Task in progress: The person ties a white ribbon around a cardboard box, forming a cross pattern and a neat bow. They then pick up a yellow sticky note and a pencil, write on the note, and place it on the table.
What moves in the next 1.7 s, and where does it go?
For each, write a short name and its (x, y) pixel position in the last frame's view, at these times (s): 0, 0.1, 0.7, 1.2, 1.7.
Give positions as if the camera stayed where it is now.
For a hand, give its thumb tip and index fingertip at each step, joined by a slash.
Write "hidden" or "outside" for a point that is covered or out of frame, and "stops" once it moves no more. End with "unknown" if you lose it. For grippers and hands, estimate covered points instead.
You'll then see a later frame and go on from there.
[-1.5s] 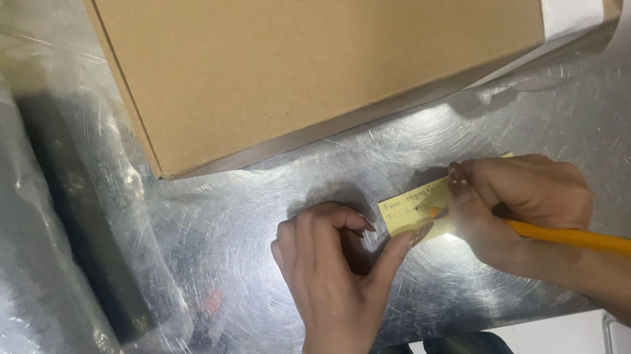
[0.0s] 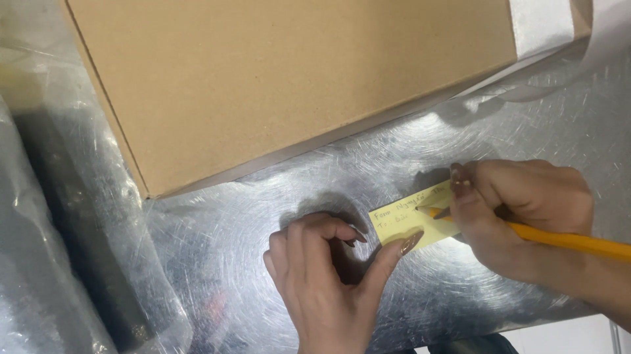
yellow pencil: (527, 233) (528, 234) (534, 234) (540, 230) (547, 228)
right hand: (457, 177)/(497, 233) (457, 176)/(501, 231) (468, 172)/(509, 232) (470, 170)/(498, 230) (480, 167)/(517, 229)

